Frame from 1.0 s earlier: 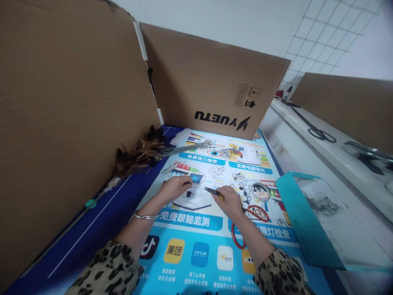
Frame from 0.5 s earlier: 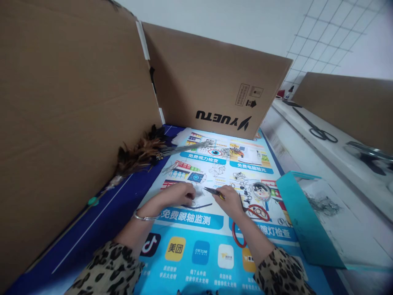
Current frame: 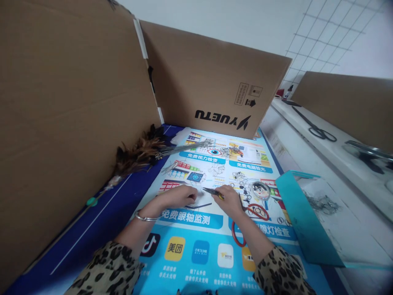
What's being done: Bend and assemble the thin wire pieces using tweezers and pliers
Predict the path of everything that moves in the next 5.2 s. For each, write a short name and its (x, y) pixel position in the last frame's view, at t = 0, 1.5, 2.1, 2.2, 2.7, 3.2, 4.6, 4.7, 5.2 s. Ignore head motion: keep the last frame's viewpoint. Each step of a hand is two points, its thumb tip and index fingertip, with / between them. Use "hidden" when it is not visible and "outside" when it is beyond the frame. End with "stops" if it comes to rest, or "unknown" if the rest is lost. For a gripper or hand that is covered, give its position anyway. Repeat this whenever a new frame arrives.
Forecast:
thin wire piece: hidden (199, 186) (199, 188) (199, 188) (199, 189) (199, 189) (200, 191) (200, 192) (203, 193)
left hand: (194, 201)/(195, 203) (201, 181)/(199, 188) (200, 185)/(199, 191) (200, 185)/(199, 192) (201, 185)/(199, 192) (201, 185)/(199, 192) (201, 187)/(201, 192) (202, 189)/(201, 194) (201, 193)/(204, 196)
right hand: (214, 195)/(214, 191) (217, 194)/(214, 190) (217, 195)/(212, 191) (218, 195)/(212, 191) (217, 194)/(213, 191) (217, 195)/(212, 192) (213, 199)/(214, 197) (213, 201)/(214, 198) (214, 203)/(212, 198)

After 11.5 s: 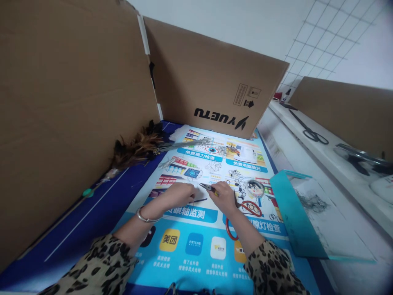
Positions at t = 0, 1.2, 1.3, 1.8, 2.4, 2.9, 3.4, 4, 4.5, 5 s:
thin wire piece: hidden hidden hidden hidden (195, 177) (195, 180) (197, 182) (196, 183) stops
left hand: (193, 198)/(193, 199) (193, 196)/(191, 196) (193, 197)/(191, 198) (195, 198)/(195, 200) (193, 180)/(196, 177) (194, 178)/(196, 179) (196, 178)/(195, 181) (196, 177)/(194, 180) (196, 178)/(195, 181) (197, 181)/(195, 183)

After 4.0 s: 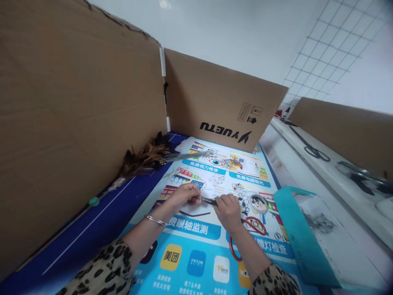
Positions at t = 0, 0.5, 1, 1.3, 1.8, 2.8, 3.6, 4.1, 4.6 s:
right hand: (216, 203)/(216, 200) (215, 205)/(214, 201) (215, 205)/(214, 202) (215, 205)/(214, 202) (215, 205)/(214, 203) (211, 209)/(212, 206) (211, 211)/(211, 211) (214, 206)/(213, 203) (213, 207)/(211, 201)

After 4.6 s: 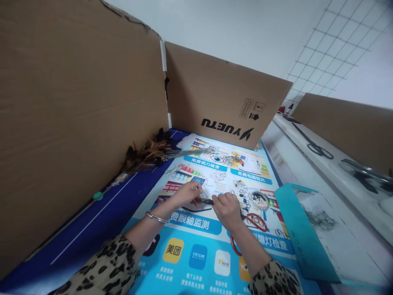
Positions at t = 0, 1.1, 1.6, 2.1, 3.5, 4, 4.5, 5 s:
left hand: (204, 190)/(202, 193) (205, 191)/(203, 194) (205, 191)/(203, 194) (206, 190)/(203, 193) (204, 196)/(204, 196) (197, 189)/(198, 191) (192, 200)/(191, 200) (186, 212)/(185, 209)
right hand: (214, 203)/(213, 197) (215, 201)/(213, 199) (216, 201)/(213, 199) (216, 201)/(213, 199) (209, 208)/(211, 209) (210, 204)/(213, 204) (210, 204)/(212, 201) (210, 204)/(211, 201)

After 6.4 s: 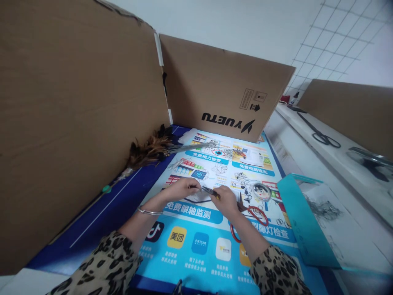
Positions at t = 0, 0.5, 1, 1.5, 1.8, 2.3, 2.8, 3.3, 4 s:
left hand: (200, 191)/(200, 192) (198, 181)/(197, 184) (198, 183)/(197, 185) (197, 183)/(197, 185) (199, 185)/(199, 187) (199, 184)/(199, 186) (200, 183)/(199, 183) (200, 184)/(200, 183) (199, 188)/(204, 188)
right hand: (212, 195)/(213, 193) (214, 195)/(214, 193) (213, 195)/(212, 192) (212, 196)/(212, 192) (212, 196)/(211, 192) (213, 195)/(211, 192) (215, 194)/(212, 192) (213, 195)/(213, 198) (209, 201)/(210, 201)

